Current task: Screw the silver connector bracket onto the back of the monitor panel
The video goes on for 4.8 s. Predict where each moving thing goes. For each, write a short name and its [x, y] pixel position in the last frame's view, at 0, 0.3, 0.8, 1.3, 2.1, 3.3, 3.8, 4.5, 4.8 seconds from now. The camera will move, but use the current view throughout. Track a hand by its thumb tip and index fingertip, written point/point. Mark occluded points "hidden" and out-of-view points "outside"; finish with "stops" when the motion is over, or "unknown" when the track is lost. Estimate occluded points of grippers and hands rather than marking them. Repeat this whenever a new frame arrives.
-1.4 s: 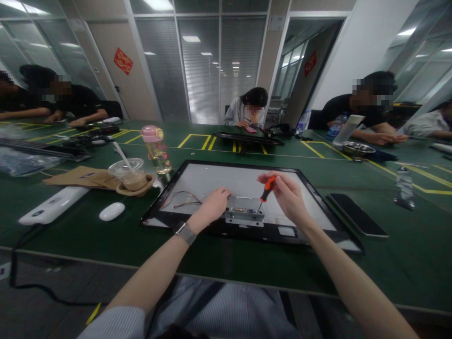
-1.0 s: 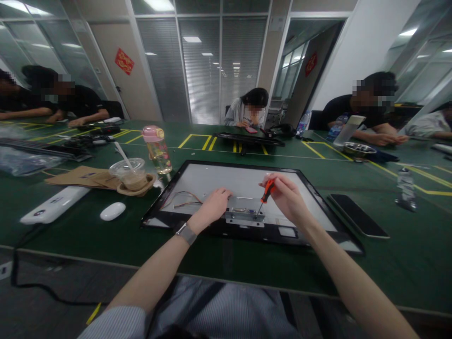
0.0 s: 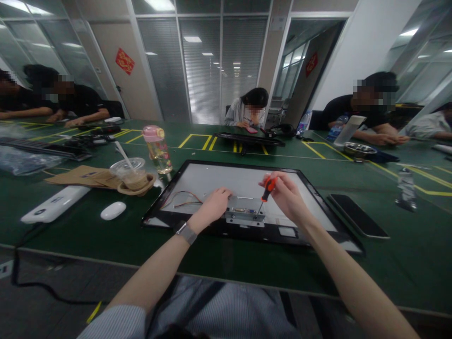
right hand: [276, 180]/[273, 180] [275, 180]/[268, 177] [274, 179]/[267, 176] [269, 184]/[272, 179] [274, 179]/[269, 173] [268, 185]/[272, 179] [270, 181]/[268, 177] [274, 179]/[268, 175] [269, 184]/[269, 177]

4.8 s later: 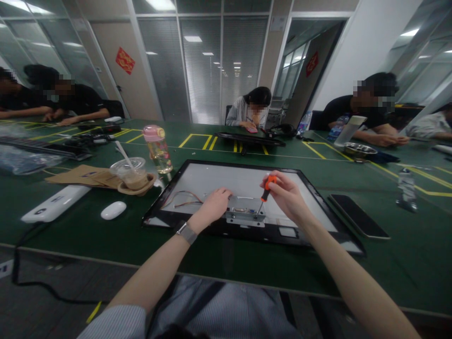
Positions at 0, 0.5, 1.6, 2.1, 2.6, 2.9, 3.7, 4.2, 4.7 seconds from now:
right hand: [269, 184]/[270, 177] [272, 183]/[270, 178] [277, 181]/[273, 181] [275, 183]/[270, 180] [274, 183]/[272, 180] [275, 180]/[268, 175] stops

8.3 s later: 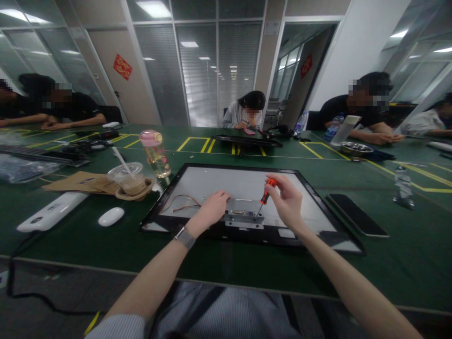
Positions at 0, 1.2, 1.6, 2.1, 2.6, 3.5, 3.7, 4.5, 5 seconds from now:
right hand: [267, 186]/[266, 177] [272, 183]/[265, 176] [269, 185]/[259, 179] [267, 185]/[262, 178] [266, 186]/[263, 181] [275, 179]/[267, 182] stops

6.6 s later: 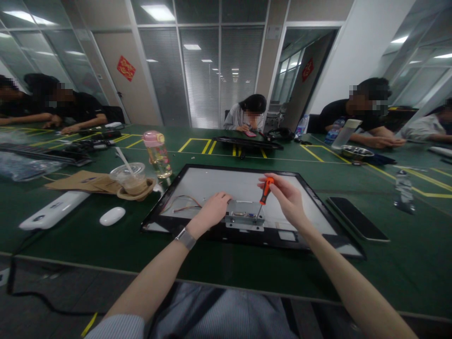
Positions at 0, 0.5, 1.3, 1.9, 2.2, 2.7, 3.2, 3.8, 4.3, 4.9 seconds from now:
right hand: [271, 185]/[265, 176] [271, 184]/[265, 179] [277, 181]/[268, 182] [274, 182]/[266, 181] [271, 184]/[266, 183] [271, 185]/[267, 183] [273, 184]/[265, 185] [276, 184]/[272, 192] [274, 186]/[270, 188] [274, 184]/[266, 183]

